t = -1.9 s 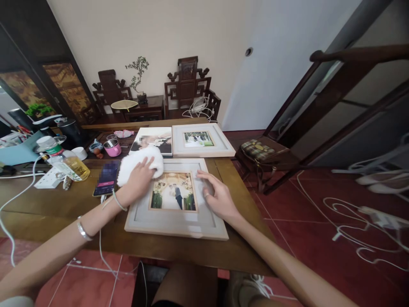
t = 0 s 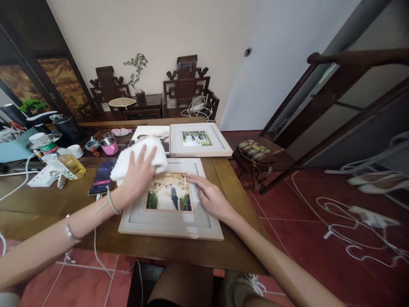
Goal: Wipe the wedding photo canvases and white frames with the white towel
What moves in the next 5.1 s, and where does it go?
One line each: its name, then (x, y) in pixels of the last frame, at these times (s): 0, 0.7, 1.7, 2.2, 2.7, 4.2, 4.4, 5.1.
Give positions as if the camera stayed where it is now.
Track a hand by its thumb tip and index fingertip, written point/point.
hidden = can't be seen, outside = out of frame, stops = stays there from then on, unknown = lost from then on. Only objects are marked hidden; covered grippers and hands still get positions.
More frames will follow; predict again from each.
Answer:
white fluffy towel: (139, 162) (143, 209) (139, 202) (145, 176) (149, 188) (169, 201) (149, 206) (170, 166)
left hand: (147, 172)/(155, 171) (142, 240)/(158, 235) (136, 226)/(155, 220) (145, 193)/(160, 190) (154, 208)/(165, 202) (175, 231)/(183, 223) (150, 235)/(161, 229) (169, 179)/(183, 176)
right hand: (202, 193)/(185, 180) (202, 193)/(185, 180) (203, 192)/(187, 179) (203, 191)/(187, 179) (203, 192)/(187, 179) (201, 190)/(193, 184) (201, 189)/(190, 183) (204, 194)/(189, 185)

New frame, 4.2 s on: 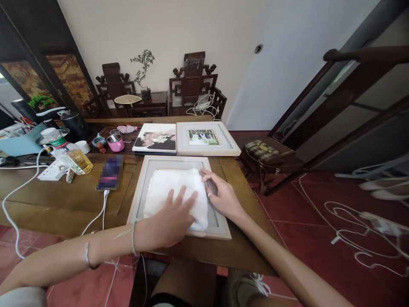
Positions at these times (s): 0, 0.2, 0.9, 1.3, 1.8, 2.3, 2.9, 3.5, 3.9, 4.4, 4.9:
white fluffy towel: (176, 199) (155, 202) (177, 163) (166, 162) (140, 175) (148, 171) (144, 208) (150, 167) (146, 216) (151, 163) (156, 209)
left hand: (182, 228)/(189, 221) (156, 231)/(167, 226) (176, 176)/(190, 174) (168, 174)/(178, 173) (145, 192)/(155, 190) (158, 187)/(162, 184) (154, 237)/(159, 233) (160, 184)/(162, 183) (156, 250)/(164, 247) (168, 177)/(165, 174) (175, 237)/(177, 235)

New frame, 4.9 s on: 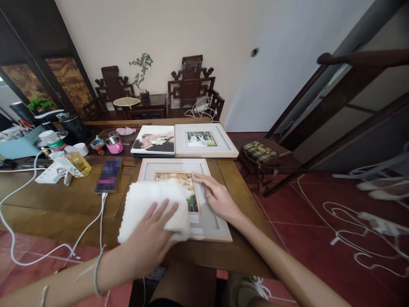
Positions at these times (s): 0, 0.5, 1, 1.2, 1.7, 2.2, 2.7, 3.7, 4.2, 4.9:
white fluffy towel: (155, 211) (166, 180) (168, 186) (165, 164) (174, 228) (175, 162) (163, 162) (176, 211) (127, 196) (124, 189)
left hand: (174, 240)/(175, 238) (181, 196)/(179, 193) (186, 206)/(185, 200) (183, 180)/(180, 177) (191, 265)/(195, 252) (175, 178)/(189, 172) (167, 176)/(176, 176) (184, 239)/(192, 234) (136, 211)/(143, 215) (132, 205)/(139, 207)

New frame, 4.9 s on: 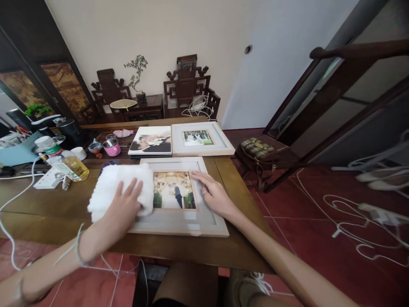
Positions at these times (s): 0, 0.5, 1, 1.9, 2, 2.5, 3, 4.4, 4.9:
white fluffy towel: (122, 192) (143, 169) (156, 210) (169, 199) (166, 182) (178, 187) (152, 181) (141, 207) (148, 169)
left hand: (131, 207)/(138, 209) (148, 185)/(157, 181) (156, 242)/(175, 234) (177, 221)/(188, 217) (173, 201)/(183, 196) (184, 208)/(194, 208) (156, 201)/(167, 198) (138, 234)/(164, 222) (149, 185)/(164, 179)
right hand: (205, 190)/(188, 176) (206, 191)/(189, 177) (205, 191)/(189, 177) (197, 183)/(187, 175) (197, 183)/(189, 174) (202, 180)/(195, 169) (200, 188)/(187, 178) (206, 191)/(189, 178) (205, 190)/(189, 177)

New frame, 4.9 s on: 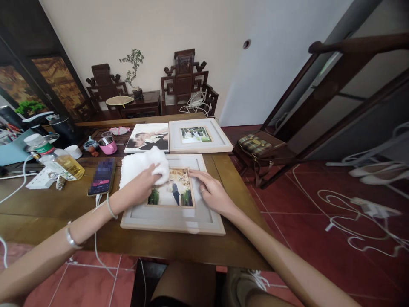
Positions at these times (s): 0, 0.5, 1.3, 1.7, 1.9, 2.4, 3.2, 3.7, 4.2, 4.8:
white fluffy towel: (144, 168) (176, 209) (131, 189) (144, 169) (148, 206) (153, 164) (163, 166) (171, 207) (175, 180) (168, 166)
left hand: (146, 184)/(161, 178) (176, 242)/(193, 236) (136, 209)/(147, 207) (146, 188)/(159, 184) (150, 233)/(164, 229) (158, 182)/(168, 177) (166, 185)/(177, 181) (175, 236)/(189, 231) (180, 205)/(190, 200) (172, 180)/(184, 177)
right hand: (203, 188)/(186, 175) (203, 188)/(186, 175) (203, 189)/(185, 174) (203, 188)/(186, 175) (204, 189)/(186, 175) (203, 188)/(187, 175) (204, 188)/(187, 176) (202, 186)/(187, 173) (199, 177)/(191, 167) (193, 183)/(182, 177)

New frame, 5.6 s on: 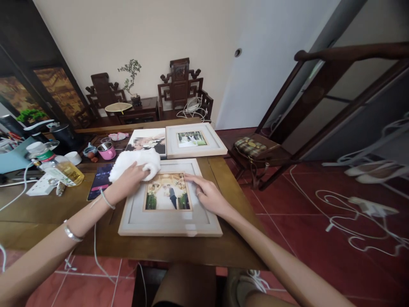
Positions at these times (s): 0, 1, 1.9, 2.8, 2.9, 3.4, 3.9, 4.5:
white fluffy towel: (135, 165) (145, 167) (147, 167) (152, 170) (154, 169) (160, 211) (171, 179) (164, 205)
left hand: (136, 177)/(148, 179) (147, 181)/(159, 178) (149, 183)/(163, 175) (158, 187)/(170, 182) (156, 186)/(171, 183) (158, 241)/(181, 236) (178, 202)/(188, 197) (165, 235)/(179, 234)
right hand: (200, 191)/(182, 179) (201, 191)/(183, 180) (200, 191)/(184, 179) (201, 191)/(183, 179) (201, 191)/(183, 178) (201, 191)/(183, 178) (195, 180)/(187, 169) (199, 189)/(184, 176)

